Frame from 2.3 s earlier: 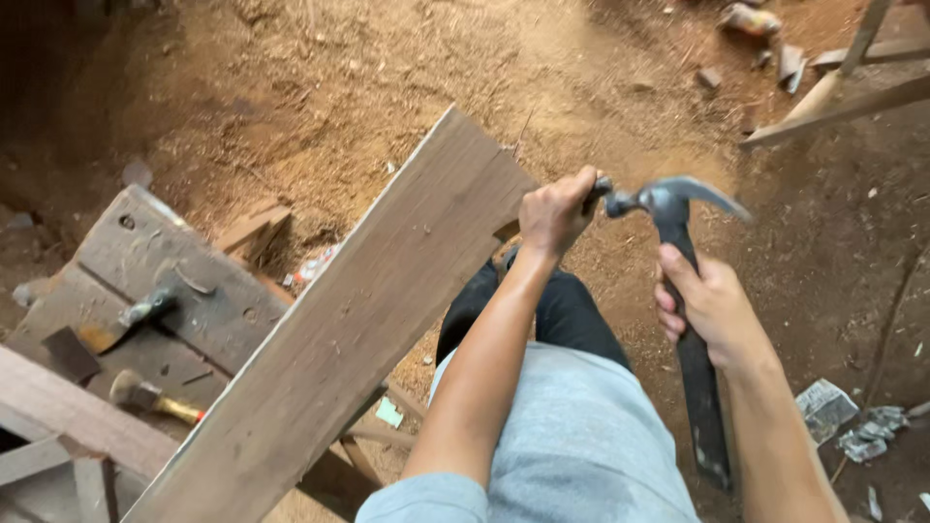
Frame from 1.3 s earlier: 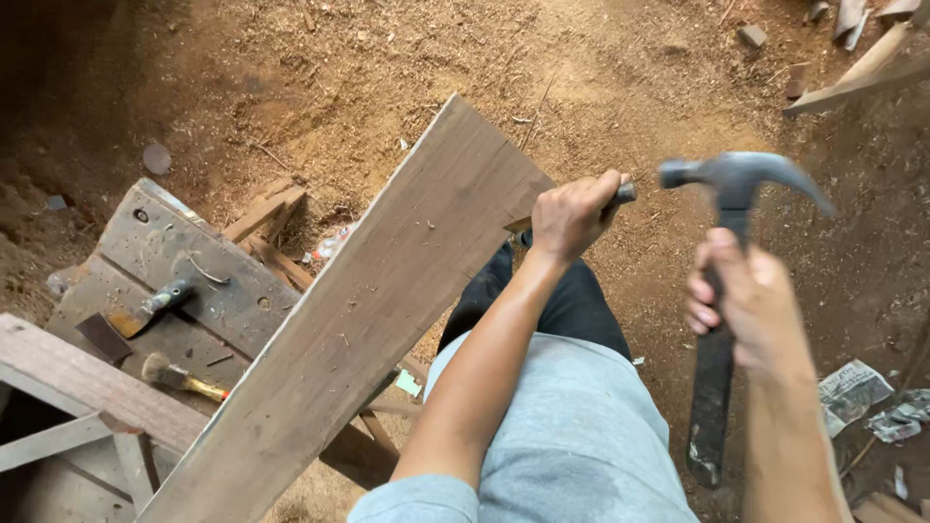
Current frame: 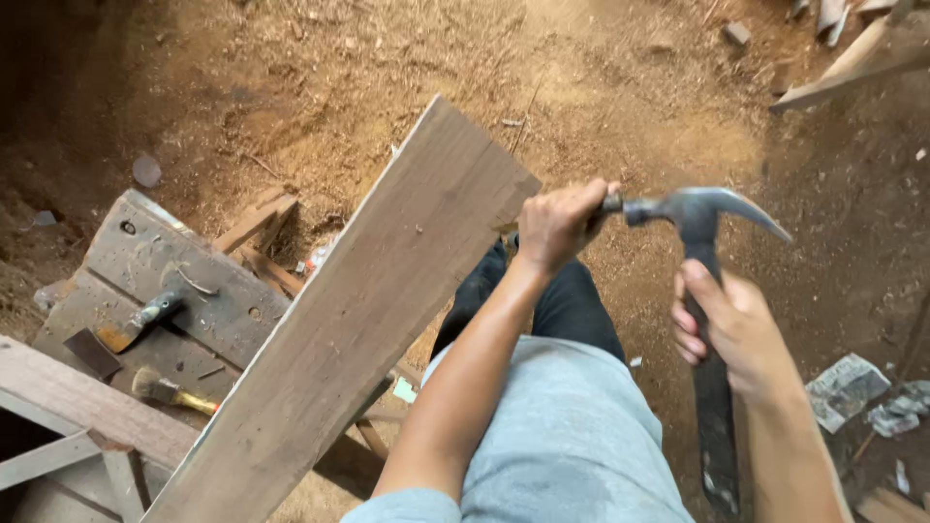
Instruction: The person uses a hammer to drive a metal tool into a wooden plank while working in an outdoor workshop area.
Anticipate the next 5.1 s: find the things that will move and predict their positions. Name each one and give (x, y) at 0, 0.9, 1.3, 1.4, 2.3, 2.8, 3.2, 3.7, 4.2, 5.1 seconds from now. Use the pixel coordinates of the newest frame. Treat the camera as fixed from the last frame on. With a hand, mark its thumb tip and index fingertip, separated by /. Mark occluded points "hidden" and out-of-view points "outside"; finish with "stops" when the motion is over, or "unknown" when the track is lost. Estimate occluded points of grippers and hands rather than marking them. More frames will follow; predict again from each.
claw hammer with black handle: (705, 305) (731, 289) (741, 316) (703, 323) (722, 312) (684, 309) (677, 308) (699, 305) (702, 288) (670, 302)
metal chisel: (561, 216) (558, 213) (563, 225) (562, 228) (557, 221) (552, 224) (544, 219) (542, 210) (543, 215) (531, 223)
left hand: (621, 190)/(603, 195) (612, 193)/(599, 191) (616, 208)/(598, 210) (615, 208)/(595, 215) (613, 202)/(593, 209) (609, 203)/(588, 212) (602, 202)/(585, 207) (592, 196)/(582, 196) (588, 201)/(579, 197) (589, 208)/(574, 206)
right hand: (704, 270)/(693, 295) (711, 252)/(699, 276) (716, 281)/(699, 306) (687, 297)/(682, 315) (699, 275)/(688, 296) (680, 287)/(677, 306) (669, 284)/(669, 307) (673, 283)/(668, 305) (679, 266)/(670, 292) (660, 273)/(664, 299)

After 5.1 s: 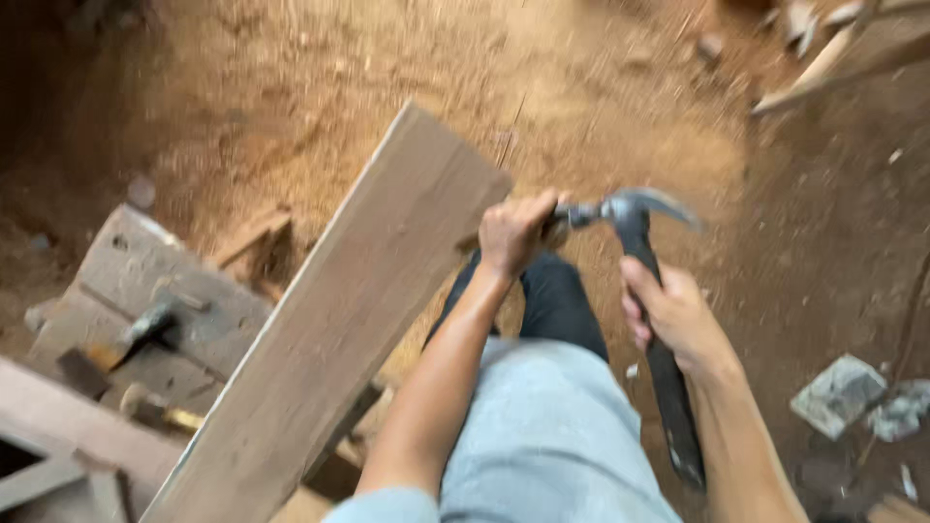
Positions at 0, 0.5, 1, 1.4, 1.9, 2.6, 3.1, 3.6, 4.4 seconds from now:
claw hammer with black handle: (650, 302) (662, 321) (694, 317) (672, 324) (691, 310) (710, 330) (706, 333) (652, 311) (685, 289)
metal chisel: (516, 231) (519, 232) (517, 232) (517, 230) (511, 240) (534, 195) (535, 205) (537, 215) (545, 198)
left hand: (570, 215)/(556, 213) (568, 214)/(552, 218) (568, 215)/(550, 219) (566, 216)/(547, 219) (563, 219)/(547, 216) (591, 179)/(568, 176) (588, 188)/(570, 185) (596, 201)/(580, 199) (596, 192)/(584, 183)
right hand: (638, 274)/(644, 300) (638, 289)/(637, 309) (664, 285)/(661, 307) (644, 296)/(642, 318) (671, 279)/(659, 301) (702, 299)/(693, 319) (690, 290)/(683, 310) (624, 278)/(634, 304) (662, 256)/(657, 278)

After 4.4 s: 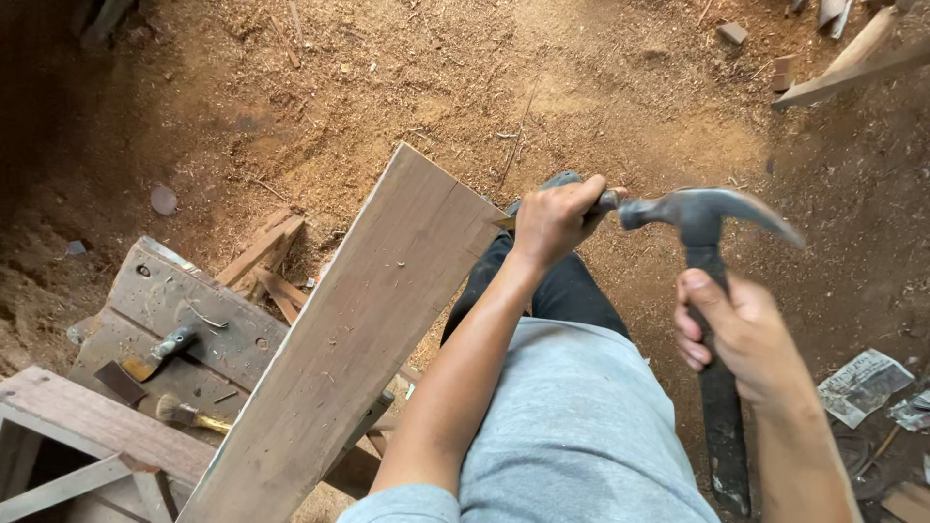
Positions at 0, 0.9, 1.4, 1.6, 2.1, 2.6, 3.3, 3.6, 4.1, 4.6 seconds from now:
claw hammer with black handle: (709, 312) (701, 300) (681, 310) (747, 292) (681, 291) (669, 310) (675, 284) (717, 289) (701, 290) (727, 286)
metal chisel: (557, 212) (550, 220) (540, 207) (536, 213) (537, 222) (530, 210) (530, 214) (527, 220) (532, 224) (531, 212)
left hand: (610, 204)/(597, 197) (606, 204)/(592, 202) (599, 199)/(584, 201) (590, 193)/(578, 192) (584, 203)/(572, 201) (586, 197)/(568, 202) (571, 192)/(566, 187) (575, 195)/(566, 189) (583, 201)/(570, 204) (583, 192)/(571, 193)
right hand: (683, 278)/(678, 299) (687, 266)/(678, 290) (679, 282)/(673, 304) (732, 253)/(714, 275) (666, 255)/(662, 276) (655, 281)/(662, 306) (651, 248)/(657, 271) (683, 247)/(681, 274) (685, 257)/(684, 277) (689, 249)/(687, 271)

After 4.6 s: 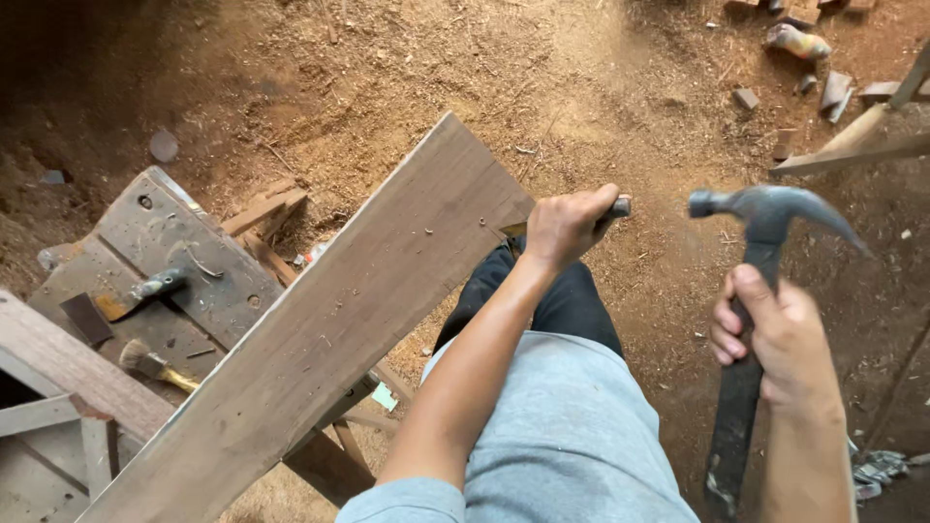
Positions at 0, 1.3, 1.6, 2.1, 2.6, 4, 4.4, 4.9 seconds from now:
claw hammer with black handle: (750, 312) (713, 324) (732, 326) (754, 314) (728, 312) (674, 319) (671, 322) (704, 313)
metal chisel: (567, 219) (539, 246) (545, 231) (560, 228) (559, 219) (549, 225) (545, 227) (546, 220)
left hand: (620, 209)/(608, 207) (598, 225)/(577, 227) (598, 228)/(585, 217) (612, 212)/(601, 208) (604, 210)/(598, 208) (604, 215)/(594, 211) (601, 214)/(593, 212) (595, 204)/(583, 204)
right hand: (720, 273)/(712, 294) (685, 287)/(687, 311) (695, 289)/(694, 313) (747, 287)/(730, 306) (706, 271)/(692, 292) (672, 277)/(664, 301) (670, 279)/(665, 302) (681, 275)/(673, 296)

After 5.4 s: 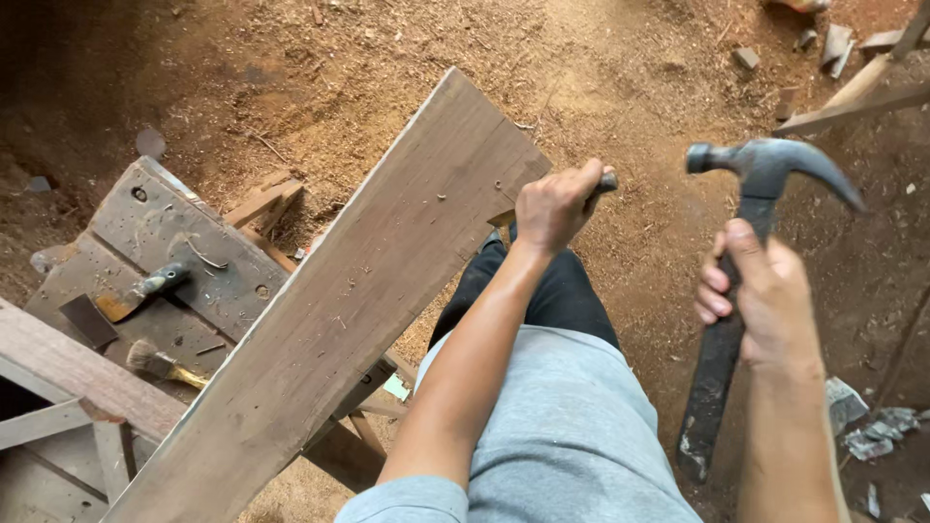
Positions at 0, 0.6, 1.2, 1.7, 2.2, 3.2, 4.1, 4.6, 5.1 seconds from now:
claw hammer with black handle: (738, 273) (701, 307) (750, 278) (687, 281) (720, 301) (763, 264) (752, 278) (750, 271) (684, 282)
left hand: (607, 173)/(595, 173) (613, 182)/(597, 185) (616, 178)/(599, 182) (600, 176)/(593, 172) (600, 168)/(584, 174) (594, 171)/(575, 181) (600, 171)/(582, 179) (602, 177)/(584, 180) (592, 177)/(576, 180)
right hand: (716, 229)/(705, 254) (697, 259)/(690, 281) (731, 235)/(720, 256) (680, 246)/(685, 272) (710, 239)/(710, 261) (737, 218)/(728, 243) (717, 238)/(708, 262) (728, 233)/(715, 258) (676, 248)/(679, 271)

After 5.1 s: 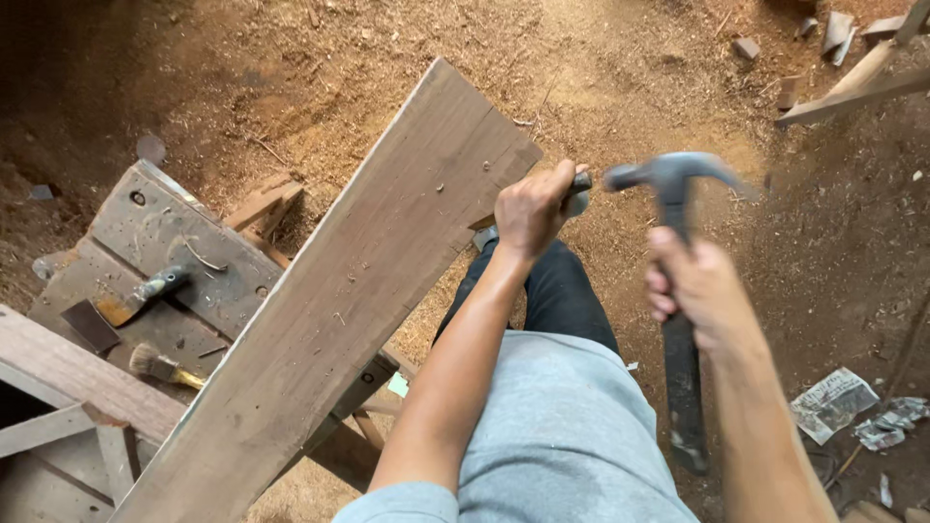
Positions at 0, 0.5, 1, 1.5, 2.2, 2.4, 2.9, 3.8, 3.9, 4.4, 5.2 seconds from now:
claw hammer with black handle: (676, 276) (667, 286) (694, 289) (711, 274) (654, 287) (696, 266) (659, 274) (714, 289) (713, 283) (723, 238) (701, 267)
metal chisel: (532, 203) (521, 203) (522, 214) (523, 202) (513, 210) (515, 209) (513, 207) (525, 190) (531, 191) (531, 183) (522, 187)
left hand: (582, 173)/(567, 177) (578, 169)/(568, 174) (578, 178)/(569, 172) (574, 177)/(557, 182) (564, 185)/(555, 180) (563, 180)/(551, 184) (555, 186)/(551, 184) (582, 171)/(566, 174) (587, 167)/(567, 171) (584, 157)/(566, 156) (573, 164)/(558, 162)
right hand: (667, 243)/(671, 265) (647, 245)/(656, 278) (663, 244)/(669, 266) (671, 234)/(671, 258) (641, 245)/(647, 269) (662, 232)/(660, 255) (641, 236)/(647, 260) (706, 258)/(702, 278) (695, 243)/(692, 262) (690, 185)/(687, 211) (675, 239)/(675, 258)

